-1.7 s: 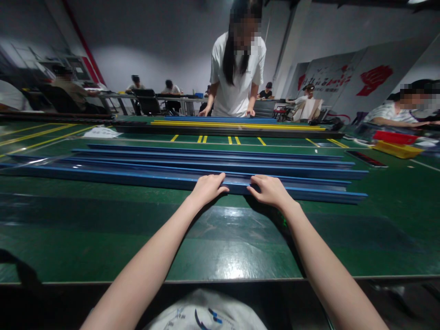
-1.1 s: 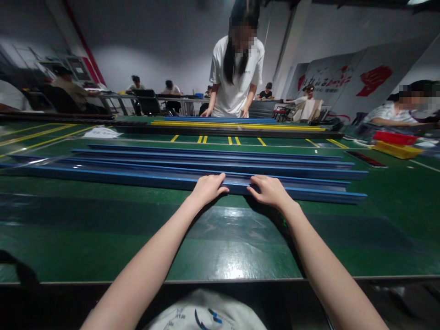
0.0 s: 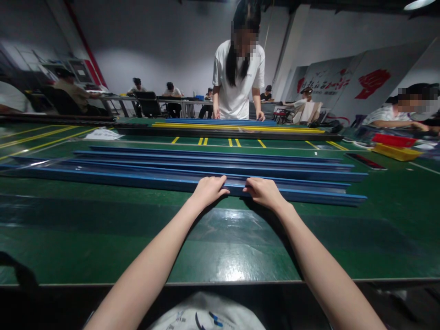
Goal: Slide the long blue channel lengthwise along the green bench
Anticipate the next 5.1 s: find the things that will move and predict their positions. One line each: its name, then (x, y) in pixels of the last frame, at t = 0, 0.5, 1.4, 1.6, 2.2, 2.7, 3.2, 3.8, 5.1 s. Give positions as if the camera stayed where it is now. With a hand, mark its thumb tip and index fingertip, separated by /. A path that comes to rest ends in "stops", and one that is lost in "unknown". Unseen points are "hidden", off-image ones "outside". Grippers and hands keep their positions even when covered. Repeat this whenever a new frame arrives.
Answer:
long blue channel: (188, 182) (194, 182) (199, 184) stops
right hand: (245, 188)/(246, 189) (252, 188)/(254, 191) (245, 190)/(250, 190) (244, 191)/(246, 190) (244, 190)/(250, 191) (250, 191)/(255, 192) (253, 191)/(257, 191) (250, 191)/(253, 190) (245, 194)/(243, 188)

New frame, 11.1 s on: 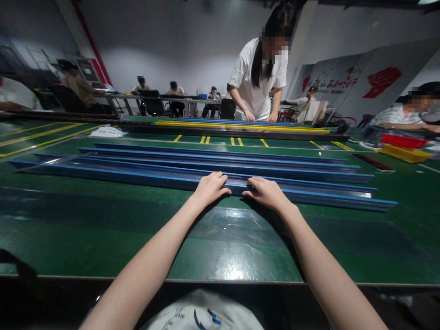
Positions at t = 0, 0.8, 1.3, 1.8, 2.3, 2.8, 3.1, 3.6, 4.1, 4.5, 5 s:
long blue channel: (199, 181) (205, 183) (209, 183) (209, 183) (211, 183) (215, 184) stops
right hand: (244, 192)/(248, 188) (255, 190)/(258, 192) (260, 190)/(262, 192) (245, 191)/(249, 189) (246, 189)/(249, 190) (252, 190)/(256, 192) (256, 190)/(259, 192) (247, 189)/(253, 191) (239, 191)/(243, 189) (242, 190)/(244, 190) (243, 189)/(245, 190)

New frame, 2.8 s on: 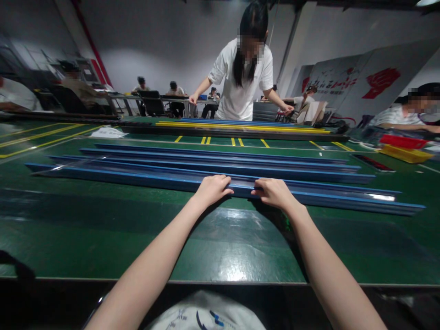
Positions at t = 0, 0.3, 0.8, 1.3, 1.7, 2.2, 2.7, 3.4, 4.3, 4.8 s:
right hand: (253, 191)/(257, 192) (258, 191)/(261, 192) (249, 190)/(255, 191) (241, 192)/(244, 190) (244, 190)/(246, 191) (245, 190)/(247, 191) (249, 190)/(251, 192) (252, 191)/(254, 193) stops

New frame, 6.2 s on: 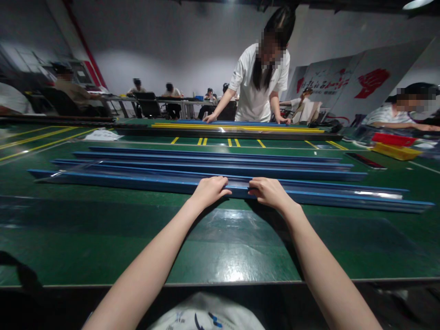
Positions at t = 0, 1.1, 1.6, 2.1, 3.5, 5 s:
right hand: (251, 191)/(252, 193) (251, 177)/(254, 187) (258, 177)/(260, 188) (259, 178)/(262, 189) (246, 193)/(242, 188) (246, 193)/(246, 191)

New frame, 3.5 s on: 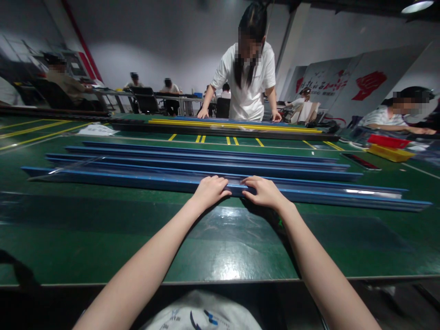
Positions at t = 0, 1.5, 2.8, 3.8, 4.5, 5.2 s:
right hand: (244, 192)/(240, 186) (243, 191)/(244, 190) (243, 192)/(243, 190) (242, 191)/(244, 191) (240, 191)/(240, 187) (241, 189)/(246, 192)

